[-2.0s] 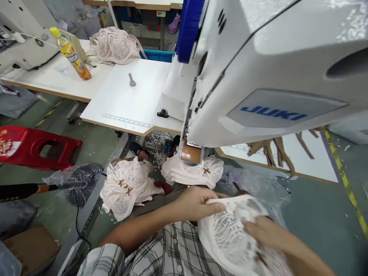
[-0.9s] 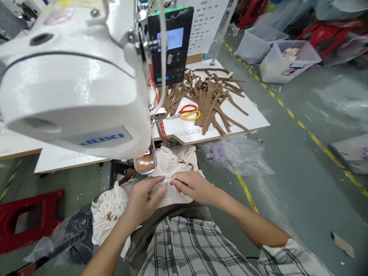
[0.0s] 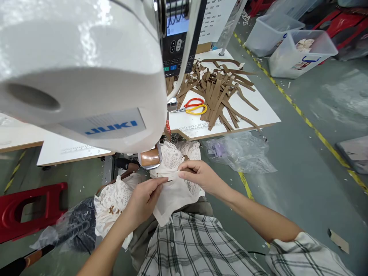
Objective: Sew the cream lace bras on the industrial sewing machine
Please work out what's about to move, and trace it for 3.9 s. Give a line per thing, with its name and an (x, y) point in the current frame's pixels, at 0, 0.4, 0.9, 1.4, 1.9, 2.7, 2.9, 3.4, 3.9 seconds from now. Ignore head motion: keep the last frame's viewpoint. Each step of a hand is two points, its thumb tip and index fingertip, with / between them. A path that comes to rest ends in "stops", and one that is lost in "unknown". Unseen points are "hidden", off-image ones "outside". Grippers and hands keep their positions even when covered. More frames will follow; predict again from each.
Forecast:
cream lace bra with brown straps: (177, 193) (183, 187) (186, 180) (191, 179) (184, 184) (174, 190) (175, 191) (174, 186) (169, 180)
left hand: (162, 186)/(169, 181) (161, 191)/(165, 193) (158, 192)/(159, 197) (161, 189)/(159, 193) (160, 181)/(163, 182) (159, 186)/(163, 186) (160, 184)/(163, 181) (152, 172)/(154, 175) (136, 171)/(148, 163)
right hand: (175, 176)/(177, 179) (171, 199)/(169, 202) (165, 200)/(170, 202) (165, 196)/(166, 200) (166, 185)/(163, 189) (166, 183)/(168, 189) (167, 184)/(168, 189) (159, 168)/(168, 172) (154, 159)/(165, 162)

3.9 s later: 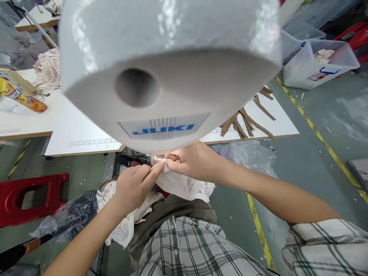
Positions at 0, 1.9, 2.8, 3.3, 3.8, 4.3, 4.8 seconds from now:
cream lace bra with brown straps: (185, 184) (196, 173) (185, 182) (169, 193) stops
left hand: (149, 172)/(163, 164) (157, 168)/(166, 155) (161, 176)/(162, 173) (126, 189)/(129, 192) (117, 198)/(119, 198) (121, 193)/(124, 192) (122, 192)/(124, 191)
right hand: (170, 161)/(183, 165) (174, 147)/(164, 138) (180, 171)/(181, 177) (176, 174)/(175, 168) (163, 169)/(162, 173) (173, 183)/(167, 176) (175, 186)/(170, 181)

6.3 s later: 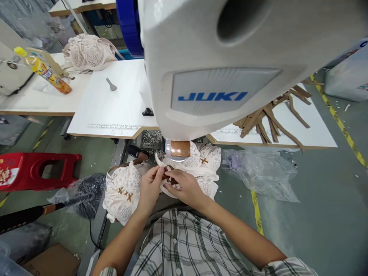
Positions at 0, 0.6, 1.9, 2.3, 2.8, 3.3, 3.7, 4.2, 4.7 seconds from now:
cream lace bra with brown straps: (184, 186) (188, 188) (179, 190) (176, 188) (176, 187) (184, 187) (187, 186) (193, 193) (199, 164)
red and yellow scissors: hidden hidden (183, 186) (191, 191) (181, 184) (211, 174) (244, 118) hidden hidden
left hand: (164, 169)/(167, 171) (169, 168)/(170, 179) (166, 169)/(169, 175) (162, 164)/(162, 174) (164, 164)/(164, 173) (154, 164)/(157, 160) (154, 160)/(157, 160) (192, 169)/(187, 183) (177, 158)/(179, 150)
right hand: (168, 181)/(165, 176) (174, 174)/(168, 171) (187, 190)/(184, 177) (195, 194)/(190, 180) (184, 189)/(180, 176) (209, 171)/(207, 162) (210, 160)/(204, 155) (203, 165)/(194, 172) (190, 132)/(191, 133)

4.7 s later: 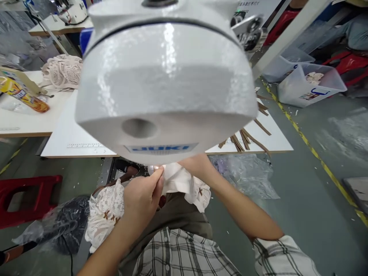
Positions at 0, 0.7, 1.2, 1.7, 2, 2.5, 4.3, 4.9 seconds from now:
cream lace bra with brown straps: (181, 184) (181, 182) (172, 187) (170, 187) (170, 186) (168, 190) (177, 199) (194, 222)
left hand: (160, 179)/(162, 169) (157, 172)/(157, 166) (151, 175)/(153, 171) (144, 177)/(147, 174) stops

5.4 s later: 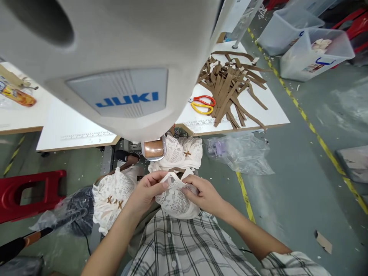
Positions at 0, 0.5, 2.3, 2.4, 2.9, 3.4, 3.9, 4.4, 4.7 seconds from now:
cream lace bra with brown straps: (176, 198) (175, 194) (160, 175) (158, 176) (154, 184) (148, 181) (150, 173) (153, 175) (154, 173)
left hand: (170, 184)/(174, 175) (106, 161)/(102, 169) (161, 173)/(171, 171) (161, 172)/(167, 167) (165, 184)/(166, 189) (155, 175)/(157, 182) (159, 175)/(160, 172) (163, 182)/(163, 190) (165, 180)/(164, 182)
right hand: (184, 188)/(181, 187) (186, 181)/(184, 184) (168, 166)/(168, 168) (167, 170)/(167, 172) (165, 189)/(163, 185) (178, 171)/(180, 173) (164, 174)/(161, 175) (171, 182)/(170, 186) (170, 182)/(171, 185)

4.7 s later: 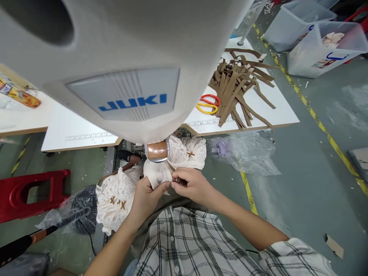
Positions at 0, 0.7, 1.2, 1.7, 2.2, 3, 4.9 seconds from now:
cream lace bra with brown straps: (158, 174) (162, 173) (163, 173) (163, 173) (146, 170) (143, 159) hidden
left hand: (169, 182)/(168, 184) (173, 183)/(171, 189) (174, 181)/(170, 181) (170, 175)/(167, 171) (134, 224)/(124, 167) (156, 169)/(159, 151) (155, 166)/(154, 145)
right hand: (174, 183)/(175, 187) (176, 184)/(176, 181) (174, 181)/(175, 184) (176, 177)/(180, 182) (170, 163)/(174, 170) (166, 146)/(160, 148) unknown

